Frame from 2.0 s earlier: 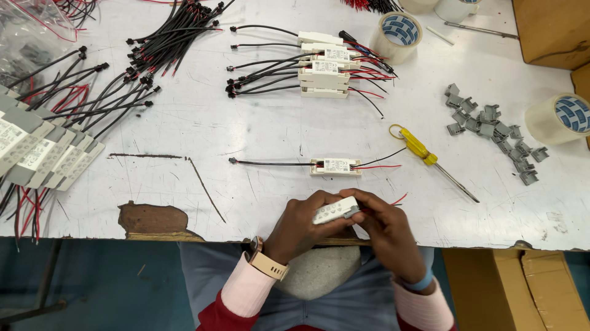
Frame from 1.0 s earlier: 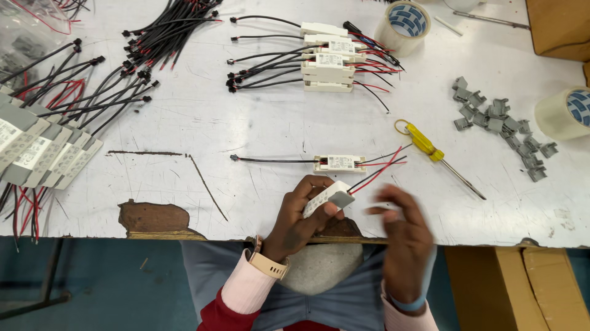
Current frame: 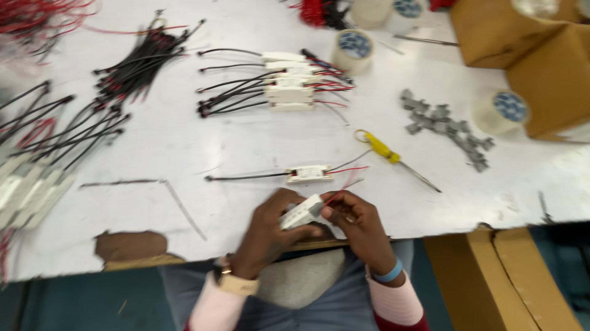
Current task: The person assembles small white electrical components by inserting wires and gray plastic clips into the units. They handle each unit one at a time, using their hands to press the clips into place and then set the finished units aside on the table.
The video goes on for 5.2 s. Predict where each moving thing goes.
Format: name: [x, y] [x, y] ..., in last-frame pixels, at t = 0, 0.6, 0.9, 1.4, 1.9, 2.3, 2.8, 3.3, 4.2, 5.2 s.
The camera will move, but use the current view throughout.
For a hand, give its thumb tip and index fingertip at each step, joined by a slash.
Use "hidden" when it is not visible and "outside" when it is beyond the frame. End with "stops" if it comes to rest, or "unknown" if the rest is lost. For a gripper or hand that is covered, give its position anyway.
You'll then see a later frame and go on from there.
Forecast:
white driver unit with wires: [302, 212] [253, 195] [275, 198] [282, 185] [291, 209] [294, 213] [300, 213] [322, 217] [332, 237] [331, 263]
gray plastic clip: [316, 208] [238, 176] [252, 193] hidden hidden hidden hidden hidden hidden hidden
gray plastic clip: hidden [433, 126] [429, 147] [324, 203] [340, 208] [318, 207] [351, 197] [334, 211] [350, 233] [351, 262]
left hand: [319, 230]/[305, 205] [251, 201]/[251, 179] [286, 207]/[272, 189] [290, 230]/[279, 210] [292, 220]/[291, 200] [306, 226]/[295, 198] [308, 228]/[299, 204] [333, 233]/[315, 192] [355, 250]/[337, 220] [360, 301]/[336, 249]
right hand: [330, 208]/[324, 200] [423, 130]/[433, 122] [418, 148]/[430, 136] [324, 210]/[323, 190] [332, 216]/[332, 197] [310, 223]/[309, 196] [349, 204]/[352, 183] [344, 212]/[344, 199] [358, 233]/[363, 199] [354, 265]/[344, 234]

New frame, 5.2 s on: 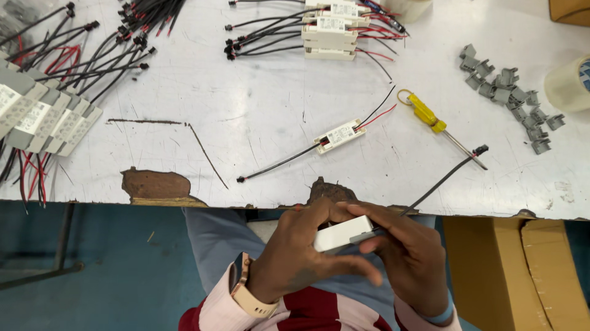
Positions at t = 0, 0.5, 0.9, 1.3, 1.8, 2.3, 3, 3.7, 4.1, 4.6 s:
white driver unit with wires: [343, 234] [342, 246] [338, 238] [348, 248] [344, 232] outside [14, 104] stops
white driver unit with wires: [339, 136] [339, 136] [339, 136] [339, 136] [339, 136] [339, 136] [339, 136] [327, 154] [322, 154] [319, 151]
gray plastic clip: [365, 236] [362, 253] [353, 246] [362, 252] [362, 231] hidden hidden hidden hidden hidden
gray plastic clip: hidden hidden hidden hidden hidden hidden hidden [471, 74] [450, 88] [375, 153]
left hand: [372, 279]/[350, 221] [370, 274]/[345, 241] [337, 268]/[345, 221] [383, 273]/[351, 233] [372, 264]/[349, 213] [9, 103]/outside [205, 115]/[187, 88] [337, 168]/[338, 140] [338, 164]/[332, 144] [337, 160]/[321, 127]
right hand: [367, 239]/[361, 205] [363, 243]/[368, 215] [362, 240]/[366, 202] [364, 254]/[351, 226] [367, 231]/[364, 205] [372, 165]/[376, 164] [362, 162]/[365, 159] [465, 78]/[472, 77] [434, 91]/[451, 80] [378, 158]/[374, 141]

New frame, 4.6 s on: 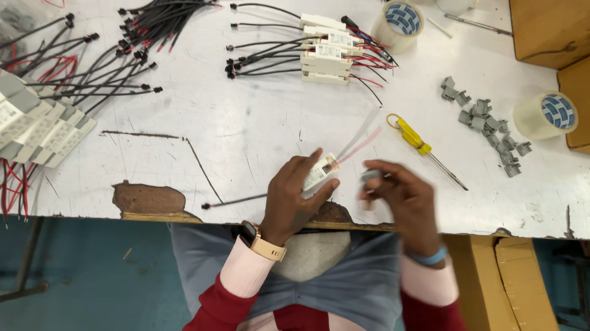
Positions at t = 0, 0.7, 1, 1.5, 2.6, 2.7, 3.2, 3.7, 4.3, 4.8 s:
white driver unit with wires: [319, 175] [312, 172] [314, 177] [311, 181] [320, 191] [321, 191] [328, 198] [328, 199] [356, 178] [301, 168]
gray plastic clip: [371, 177] [338, 175] [333, 175] [329, 179] [335, 191] [337, 192] [339, 201] [354, 196] [372, 189] [281, 186]
left hand: [335, 183]/[320, 151] [314, 174]/[320, 151] [321, 182]/[325, 162] [331, 186]/[326, 168] [334, 203]/[329, 183] [335, 207]/[322, 173] [344, 224]/[332, 202] [339, 210]/[328, 190] [336, 198]/[310, 167] [305, 162]/[301, 153]
right hand: [373, 181]/[369, 165] [344, 181]/[344, 164] [339, 175]/[342, 162] [339, 178]/[339, 168] [337, 193]/[333, 176] [339, 199]/[336, 178] [342, 199]/[337, 189] [335, 196]/[337, 188] [371, 187]/[370, 174] [505, 159]/[527, 154]

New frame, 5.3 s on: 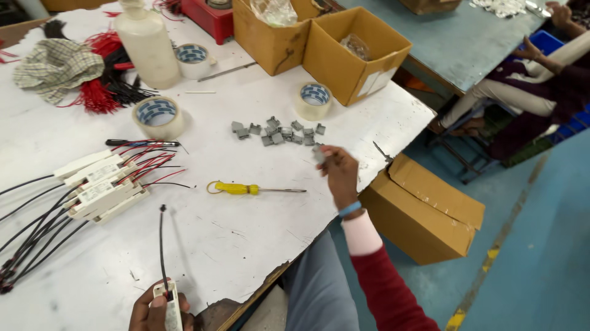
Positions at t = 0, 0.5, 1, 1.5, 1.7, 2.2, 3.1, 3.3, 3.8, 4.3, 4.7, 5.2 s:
white driver unit with wires: [169, 308] [191, 305] [190, 305] [196, 307] [193, 313] [204, 317] [206, 318] [210, 319] [199, 314] [209, 313] stops
gray plastic clip: [319, 154] [191, 285] [148, 328] outside outside outside outside outside outside outside outside outside
left hand: [158, 294]/[166, 286] [172, 307]/[190, 282] [174, 300]/[192, 277] [183, 305]/[195, 280] [208, 311]/[200, 288] [223, 317]/[210, 295] [220, 320]/[209, 302] [218, 322]/[209, 304] [198, 316]/[170, 286] [230, 318]/[224, 309] [225, 315]/[221, 308] [225, 320]/[220, 315]
right hand: [326, 150]/[320, 149] [212, 281]/[205, 265] [197, 293]/[190, 277] [203, 298]/[197, 284] [206, 301]/[197, 289] [213, 310]/[193, 294] [218, 302]/[195, 288] [219, 305]/[201, 294] [218, 302]/[201, 284] [228, 304]/[203, 294] [218, 305]/[202, 292] [214, 309]/[196, 298]

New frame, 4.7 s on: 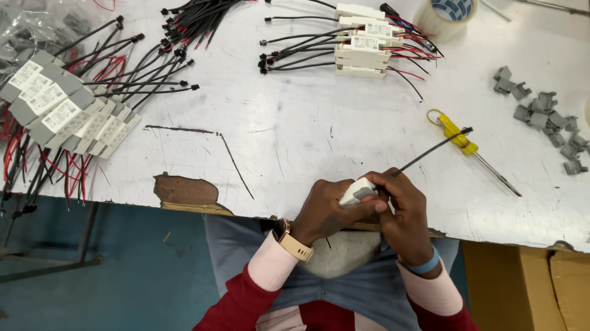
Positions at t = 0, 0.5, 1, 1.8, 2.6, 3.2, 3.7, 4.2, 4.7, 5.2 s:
white driver unit with wires: [357, 193] [361, 197] [371, 204] outside [10, 72] stops
white driver unit with wires: hidden hidden hidden hidden hidden [379, 49] [355, 169] [361, 189] [382, 179] [372, 178]
white driver unit with wires: hidden hidden hidden hidden hidden [377, 35] [351, 152] [350, 160] stops
gray plastic clip: [364, 193] [368, 195] [378, 204] hidden hidden hidden hidden hidden hidden hidden
gray plastic clip: hidden hidden hidden hidden hidden hidden hidden hidden [421, 178] [388, 169]
left hand: [381, 210]/[369, 201] [380, 213]/[365, 205] [392, 219]/[377, 200] [30, 67]/outside [183, 99]/[176, 82] [378, 79]/[397, 28] [354, 186]/[352, 146] [367, 201]/[353, 177] [398, 187]/[385, 159] [382, 182]/[383, 162]
right hand: [372, 197]/[370, 178] [372, 198]/[367, 178] [386, 204]/[378, 185] [386, 171]/[391, 161] [390, 170]/[392, 163] [392, 169]/[392, 162] [480, 124]/[482, 119] [508, 82]/[518, 73] [423, 179]/[420, 163] [403, 177]/[409, 164]

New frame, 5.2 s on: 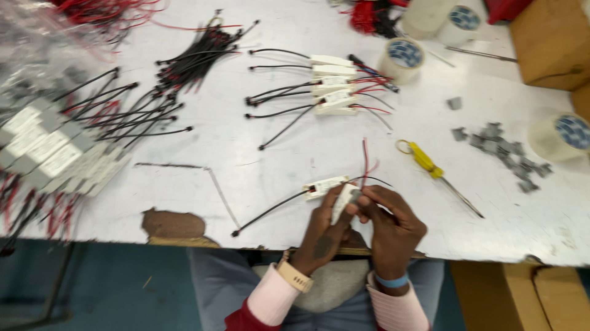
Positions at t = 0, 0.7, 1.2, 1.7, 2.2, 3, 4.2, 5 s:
white driver unit with wires: [344, 204] [346, 218] [353, 221] [354, 225] [351, 230] [346, 227] [381, 224] [349, 225]
gray plastic clip: [356, 195] [360, 208] [363, 217] [366, 223] [364, 226] [358, 227] [399, 246] [343, 246]
left hand: [352, 207]/[353, 190] [363, 229]/[360, 204] [367, 234]/[362, 216] [369, 237]/[364, 212] [364, 238]/[362, 223] [365, 243]/[364, 224] [326, 203]/[362, 187] [351, 206]/[368, 191]
right hand: [369, 200]/[372, 189] [365, 221]/[355, 202] [369, 219]/[356, 200] [372, 226]/[360, 203] [366, 223]/[360, 206] [364, 228]/[353, 209] [418, 240]/[398, 229] [513, 183]/[512, 185]

